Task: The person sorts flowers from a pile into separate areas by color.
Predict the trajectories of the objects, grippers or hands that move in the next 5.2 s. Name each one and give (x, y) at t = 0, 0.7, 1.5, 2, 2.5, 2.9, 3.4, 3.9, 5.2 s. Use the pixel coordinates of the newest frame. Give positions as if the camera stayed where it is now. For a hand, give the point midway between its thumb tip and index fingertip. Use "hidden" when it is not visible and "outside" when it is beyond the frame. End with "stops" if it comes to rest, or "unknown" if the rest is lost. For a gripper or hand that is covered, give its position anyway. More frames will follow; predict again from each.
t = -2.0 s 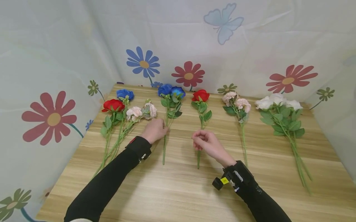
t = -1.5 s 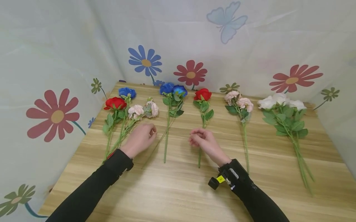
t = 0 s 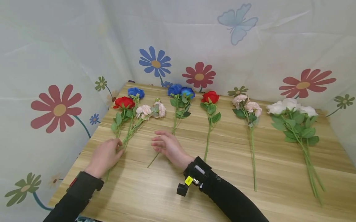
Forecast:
blue rose: (133, 113) (134, 112) (133, 113) (141, 98) (169, 100) (183, 106) (180, 111) (179, 113) (179, 114)
left hand: (127, 147) (128, 143) (136, 143) (142, 140) (161, 148) (172, 153) (166, 145) (161, 144) (157, 143)
right hand: (160, 134) (161, 135) (167, 135) (175, 133) (179, 127) (179, 126) (177, 127) stops

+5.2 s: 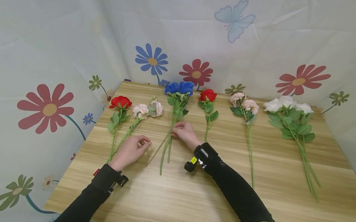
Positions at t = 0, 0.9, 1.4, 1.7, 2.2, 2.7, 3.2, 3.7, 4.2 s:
blue rose: (177, 113) (173, 115) (166, 117) stops
pale pink flower sprig: (137, 120) (137, 120) (137, 120) (137, 120) (137, 120) (138, 120) (135, 117) (132, 105) (129, 101)
left hand: (154, 143) (161, 148) (156, 145) (148, 141) (126, 140) (124, 144) (125, 141) (131, 133) (135, 127)

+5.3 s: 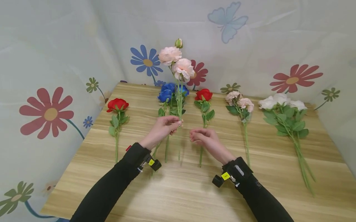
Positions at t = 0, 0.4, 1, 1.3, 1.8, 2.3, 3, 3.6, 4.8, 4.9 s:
pale pink flower sprig: (180, 93) (194, 97) (204, 99) (220, 98) (236, 116) (239, 120) stops
left hand: (184, 122) (201, 123) (204, 124) (190, 123) (169, 124) (167, 125) (163, 124) (161, 124) (144, 131) (140, 132)
right hand: (194, 132) (197, 140) (207, 141) (223, 140) (243, 152) (246, 157) (245, 141) (243, 145) (237, 130) (232, 128)

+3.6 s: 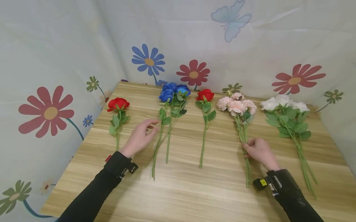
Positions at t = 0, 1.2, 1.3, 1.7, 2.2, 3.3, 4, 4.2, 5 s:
red rose: (118, 125) (118, 125) (118, 125) (118, 125) (118, 125) (119, 126) (119, 126) (119, 124) (127, 113)
left hand: (162, 125) (144, 131) (141, 132) (126, 140) (120, 145) (122, 146) (122, 144) (123, 143) (133, 132)
right hand: (244, 146) (239, 131) (234, 129) (216, 124) (203, 125) (195, 127) (193, 128) stops

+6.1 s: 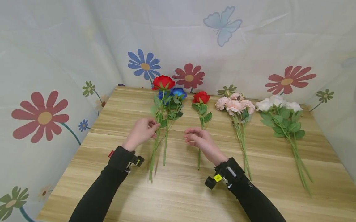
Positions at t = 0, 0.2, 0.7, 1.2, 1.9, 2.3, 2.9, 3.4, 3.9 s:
red rose: (160, 110) (167, 109) (176, 108) (180, 110) (193, 114) (194, 118) (198, 121) stops
left hand: (163, 126) (169, 125) (180, 124) (185, 124) (178, 124) (175, 125) (174, 126) stops
right hand: (189, 133) (187, 134) (180, 139) (181, 142) (192, 144) (195, 146) (199, 144) (195, 137) (200, 140)

